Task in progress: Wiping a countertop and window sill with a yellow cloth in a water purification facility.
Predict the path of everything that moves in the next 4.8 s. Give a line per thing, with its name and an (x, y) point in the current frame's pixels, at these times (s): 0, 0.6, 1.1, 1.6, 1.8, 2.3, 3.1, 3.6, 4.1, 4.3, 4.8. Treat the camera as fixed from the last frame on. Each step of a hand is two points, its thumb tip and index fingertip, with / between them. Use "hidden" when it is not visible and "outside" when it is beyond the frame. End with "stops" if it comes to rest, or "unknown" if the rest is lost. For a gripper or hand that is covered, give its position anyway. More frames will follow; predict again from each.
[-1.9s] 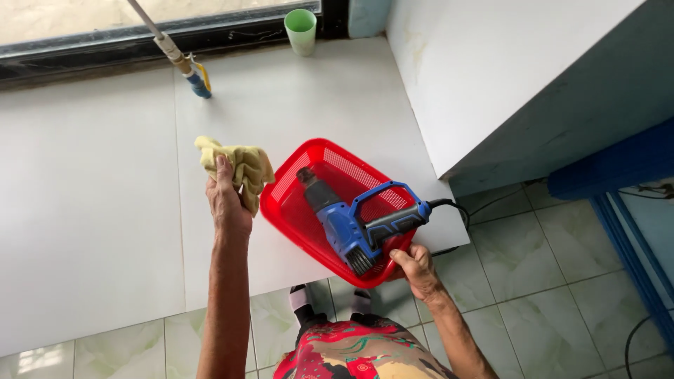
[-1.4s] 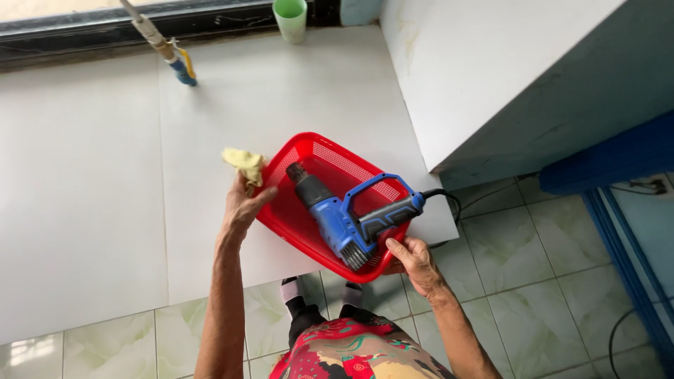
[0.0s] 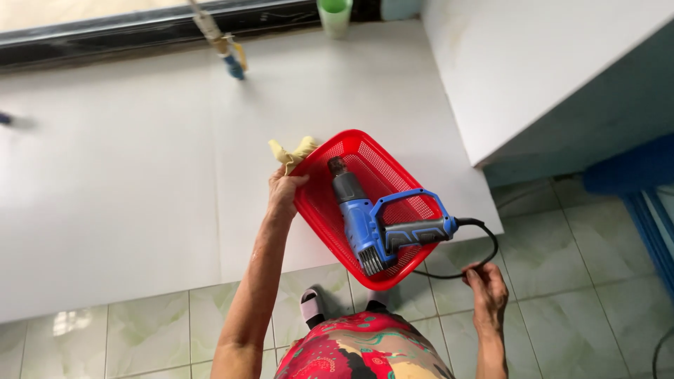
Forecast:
yellow cloth: (293, 154) (139, 157) outside (390, 172) (418, 203) (411, 187) (404, 75) (415, 14) (405, 36) (409, 30) (405, 26)
red basket with blue heat gun: (364, 208) (219, 203) (173, 199) stops
left hand: (306, 175)/(301, 157) (153, 167)/(145, 156) outside (389, 217)/(375, 173) (403, 209)/(400, 182) (410, 211)/(410, 196) (406, 73)/(397, 53) (392, 16)/outside (390, 65)/(387, 46) (393, 45)/(391, 33) (396, 50)/(395, 46)
right hand: (472, 272)/(472, 267) (333, 267)/(334, 265) (284, 269)/(283, 263) (411, 248)/(402, 239) (464, 220)/(461, 205) (412, 206)/(411, 201) (411, 65)/(411, 63) (432, 13)/(430, 11) (398, 54)/(398, 41) (401, 37)/(398, 29) (411, 43)/(406, 31)

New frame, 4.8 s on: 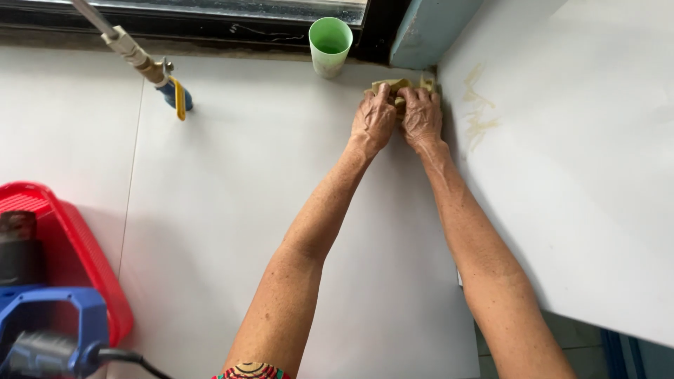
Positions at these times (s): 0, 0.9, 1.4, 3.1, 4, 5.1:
yellow cloth: (400, 89) (407, 335) (402, 265) hidden (455, 265) (224, 224)
left hand: (385, 115)/(385, 109) (386, 357)/(402, 342) (375, 279)/(402, 261) (414, 124)/(419, 121) (449, 283)/(456, 275) outside
right hand: (404, 110)/(401, 95) (418, 347)/(409, 336) (410, 285)/(413, 267) (424, 127)/(431, 124) (453, 284)/(452, 264) (207, 228)/(199, 214)

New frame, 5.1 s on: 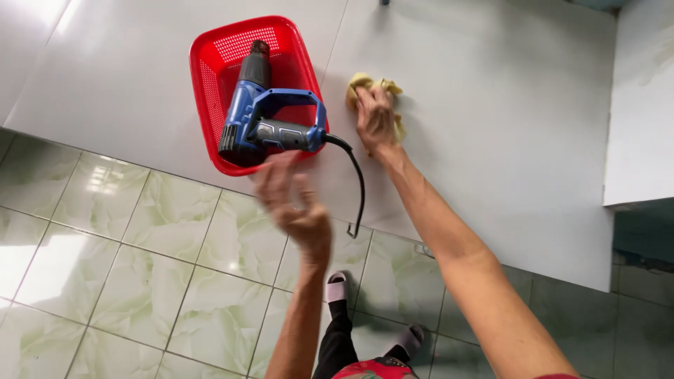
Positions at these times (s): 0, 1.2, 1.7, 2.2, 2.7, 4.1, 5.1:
yellow cloth: (375, 101) (539, 245) (628, 271) outside (307, 166) (345, 31) (384, 186)
red basket with blue heat gun: (256, 95) (496, 140) (584, 155) (560, 148) (556, 118) stops
left hand: (302, 174)/(293, 153) (434, 165)/(427, 142) (516, 181)/(506, 158) (492, 180)/(479, 158) (292, 155)/(293, 132) (324, 24)/(329, 9) (373, 191)/(397, 186)
right hand: (360, 101)/(357, 88) (549, 231)/(552, 197) (649, 267)/(644, 245) outside (328, 181)/(327, 163) (332, 26)/(333, 17) (366, 193)/(372, 193)

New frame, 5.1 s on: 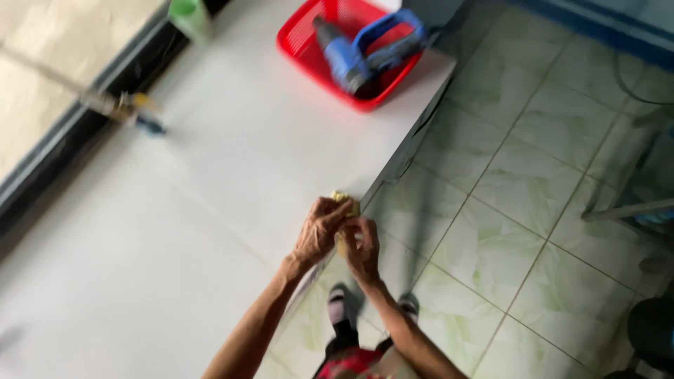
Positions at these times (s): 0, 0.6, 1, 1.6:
yellow cloth: (344, 211) (409, 119) (427, 84) (401, 145)
left hand: (345, 223)/(350, 199) (418, 129)/(423, 106) (435, 91)/(438, 74) (395, 165)/(408, 146)
right hand: (344, 230)/(346, 224) (401, 131)/(412, 126) (423, 92)/(430, 87) (393, 167)/(398, 161)

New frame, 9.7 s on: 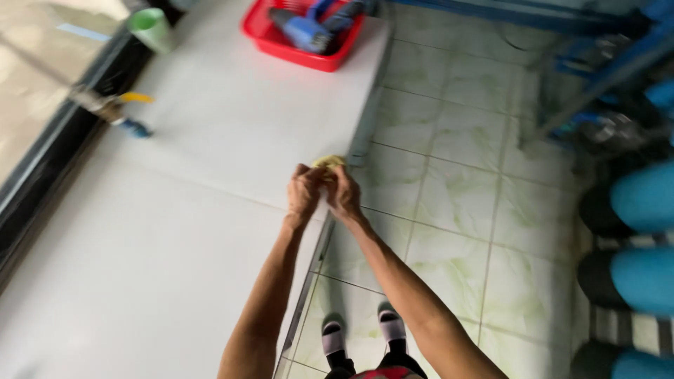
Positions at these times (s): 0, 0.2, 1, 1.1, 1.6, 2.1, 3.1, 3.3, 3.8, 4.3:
yellow cloth: (329, 166) (327, 168) (391, 239) (404, 237) (456, 212) (478, 169) (424, 90) (396, 76) (359, 89) (342, 100)
left hand: (318, 178)/(325, 169) (317, 187)/(326, 174) (370, 249)/(393, 246) (393, 236)/(412, 232) (456, 178)/(448, 161) (472, 137)/(471, 141) (416, 85)/(423, 85) (404, 76)/(399, 64) (358, 95)/(351, 67) (370, 116)/(362, 89)
right hand: (326, 178)/(328, 170) (323, 190)/(330, 178) (412, 227)/(403, 222) (424, 224)/(412, 220) (490, 196)/(468, 184) (505, 176)/(498, 185) (409, 74)/(415, 75) (391, 60)/(396, 52) (386, 74)/(390, 61) (373, 92)/(364, 71)

